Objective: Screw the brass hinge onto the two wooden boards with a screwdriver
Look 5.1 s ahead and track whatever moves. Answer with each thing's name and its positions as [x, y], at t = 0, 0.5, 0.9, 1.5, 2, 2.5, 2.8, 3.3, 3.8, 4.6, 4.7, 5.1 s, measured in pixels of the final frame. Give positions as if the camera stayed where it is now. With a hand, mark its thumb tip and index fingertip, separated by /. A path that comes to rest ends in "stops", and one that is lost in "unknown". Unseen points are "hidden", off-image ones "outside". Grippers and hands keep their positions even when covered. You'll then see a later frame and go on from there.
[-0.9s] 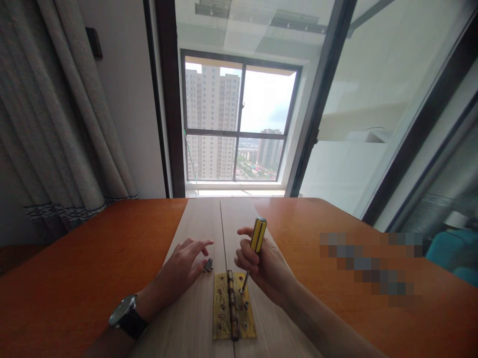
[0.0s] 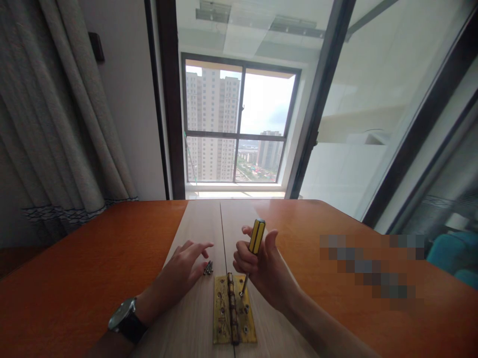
right hand: [272, 225]/[243, 235] [261, 225]/[245, 249] [264, 223]/[246, 248] [259, 231]/[242, 249] [259, 228]/[237, 244] [255, 227]/[239, 237] [255, 228]/[238, 239] [255, 228]/[239, 238] [264, 224]/[244, 235] [261, 228]/[241, 242] [260, 228]/[241, 241] [262, 228]/[244, 233]

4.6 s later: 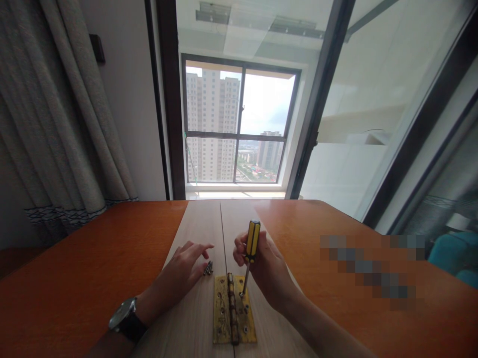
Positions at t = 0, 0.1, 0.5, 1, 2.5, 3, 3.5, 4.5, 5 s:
right hand: [261, 228]/[241, 242] [260, 228]/[240, 241] [262, 228]/[244, 233] [254, 229]/[246, 242] [261, 226]/[249, 243] [269, 224]/[248, 236] [258, 226]/[245, 243] [254, 228]/[241, 232] [262, 225]/[239, 237]

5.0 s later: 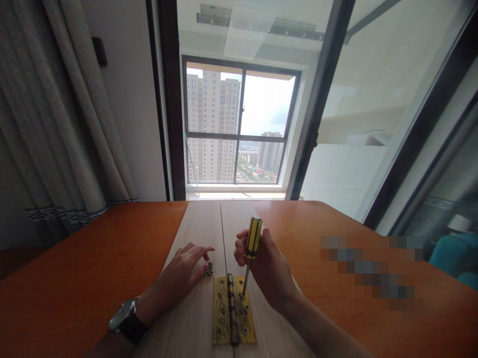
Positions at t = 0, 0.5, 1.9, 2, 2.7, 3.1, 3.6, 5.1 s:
left hand: [203, 264]/[215, 251] [204, 264]/[215, 252] [205, 264]/[216, 253] [204, 264]/[216, 253] [204, 265]/[216, 254] [204, 265]/[216, 256] [204, 265]/[216, 254] [246, 305]/[238, 299]
right hand: [262, 225]/[239, 238] [242, 235]/[240, 216] [251, 232]/[241, 223] [252, 231]/[241, 224] [253, 231]/[241, 227] [246, 233]/[239, 222] [252, 230]/[239, 224] [257, 236]/[249, 227]

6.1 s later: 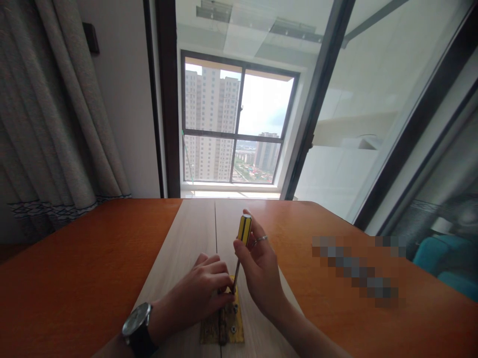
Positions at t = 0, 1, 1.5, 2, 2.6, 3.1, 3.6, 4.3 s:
yellow and black screwdriver: [240, 251] [242, 254] [245, 255] [242, 253] [245, 261] [244, 260] [258, 250] [248, 256]
left hand: [232, 300]/[228, 298] [229, 299]/[229, 299] [229, 300]/[229, 299] [230, 299]/[230, 300] [232, 299]/[231, 300] [234, 299]/[231, 303] [229, 286]/[227, 293] [196, 252]/[196, 258]
right hand: [235, 239]/[241, 214] [240, 243]/[249, 218] [251, 239]/[255, 210] [241, 243]/[250, 212] [241, 248]/[251, 225] [248, 245]/[242, 224] [267, 236]/[261, 225] [251, 231]/[244, 223]

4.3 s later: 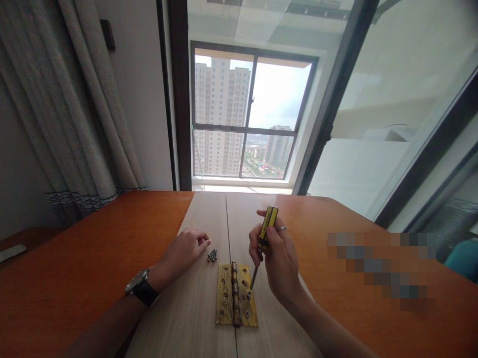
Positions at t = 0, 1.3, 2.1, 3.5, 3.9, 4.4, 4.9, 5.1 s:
left hand: [210, 241]/[209, 247] [211, 250]/[212, 256] [208, 249]/[210, 255] [210, 255]/[209, 260] stops
right hand: [266, 223]/[258, 215] [261, 227]/[252, 221] [261, 227]/[252, 221] [260, 228]/[250, 222] [261, 228]/[253, 221] [265, 229]/[257, 222] stops

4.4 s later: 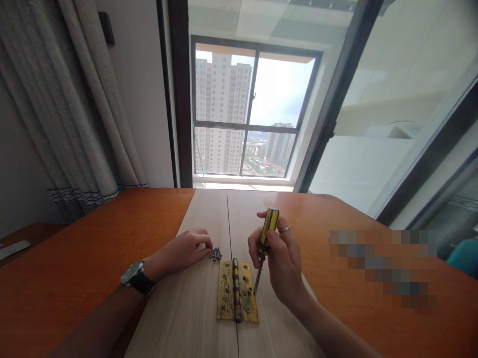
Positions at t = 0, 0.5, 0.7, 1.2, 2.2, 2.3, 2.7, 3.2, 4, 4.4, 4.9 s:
yellow and black screwdriver: [264, 250] [263, 249] [263, 249] [263, 249] [263, 250] [262, 250] [256, 251] [257, 255] [257, 252] stops
right hand: [266, 225]/[258, 219] [266, 226]/[257, 221] [266, 227]/[257, 220] [266, 226]/[258, 221] [268, 230]/[259, 223] [266, 230]/[257, 223] [260, 232]/[251, 232] [260, 234]/[252, 240] [267, 223]/[246, 238] [263, 225]/[246, 245] [260, 227]/[246, 243]

